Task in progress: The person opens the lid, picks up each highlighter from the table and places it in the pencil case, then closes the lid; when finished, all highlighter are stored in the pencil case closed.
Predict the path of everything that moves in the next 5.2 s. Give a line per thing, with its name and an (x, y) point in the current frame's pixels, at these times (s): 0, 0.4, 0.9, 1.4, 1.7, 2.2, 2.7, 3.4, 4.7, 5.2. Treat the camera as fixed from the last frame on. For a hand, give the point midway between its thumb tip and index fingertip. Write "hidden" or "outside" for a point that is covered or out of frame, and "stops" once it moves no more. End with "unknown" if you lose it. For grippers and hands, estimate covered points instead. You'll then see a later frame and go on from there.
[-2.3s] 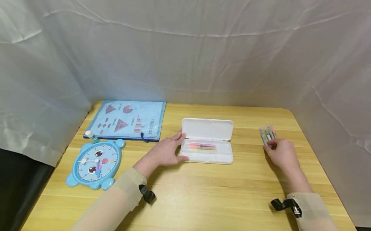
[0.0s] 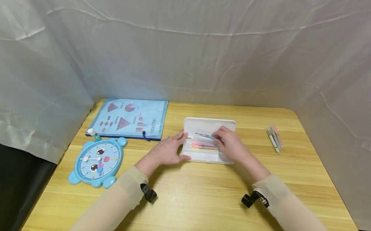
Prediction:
white highlighter with light green cap: (273, 142) (273, 142) (273, 142) (273, 142) (273, 142) (273, 142) (273, 141) (272, 140) (253, 133) (225, 137)
right hand: (214, 139) (212, 143) (213, 143) (214, 143) (217, 139) (238, 133) (267, 136) (273, 147) (260, 139) (235, 142)

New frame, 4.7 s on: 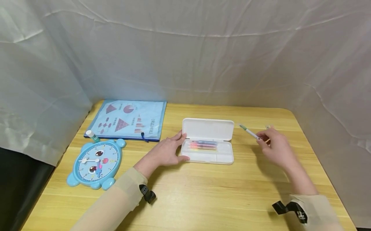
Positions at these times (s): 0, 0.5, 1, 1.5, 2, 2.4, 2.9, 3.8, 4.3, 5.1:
white highlighter with light green cap: (250, 133) (223, 137) (203, 149) (200, 156) (201, 158) stops
dark green highlighter: (272, 137) (272, 137) (272, 137) (272, 137) (272, 137) (272, 137) (272, 137) (272, 137) (272, 138) (263, 134)
right hand: (257, 139) (232, 142) (211, 152) (207, 157) (208, 157) (218, 149) (244, 136) (275, 140) (273, 145) (271, 140)

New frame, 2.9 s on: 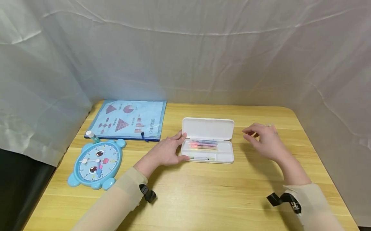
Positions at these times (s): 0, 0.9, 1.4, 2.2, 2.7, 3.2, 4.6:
dark green highlighter: (273, 136) (273, 136) (272, 137) (263, 133) (249, 132) (224, 137) (202, 155)
right hand: (244, 135) (275, 139) (273, 144) (271, 139) (258, 137) (235, 141) (210, 155)

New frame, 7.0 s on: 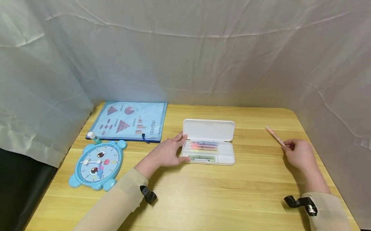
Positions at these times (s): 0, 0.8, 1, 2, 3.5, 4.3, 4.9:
peach highlighter: (277, 138) (266, 130) (259, 128) (221, 139) (202, 153) stops
right hand: (283, 145) (273, 136) (268, 134) (231, 144) (209, 156) (211, 151) (229, 129)

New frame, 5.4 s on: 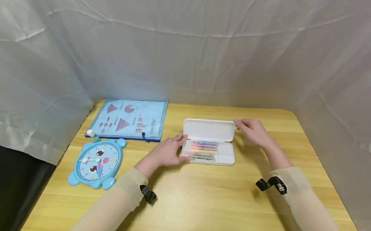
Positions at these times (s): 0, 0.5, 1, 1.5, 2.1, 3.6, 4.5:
white hinged pencil case: (209, 142) (209, 142) (208, 142) (208, 142) (208, 145) (209, 150) (208, 151)
right hand: (235, 122) (233, 130) (233, 131) (232, 131) (233, 134) (233, 146) (229, 152)

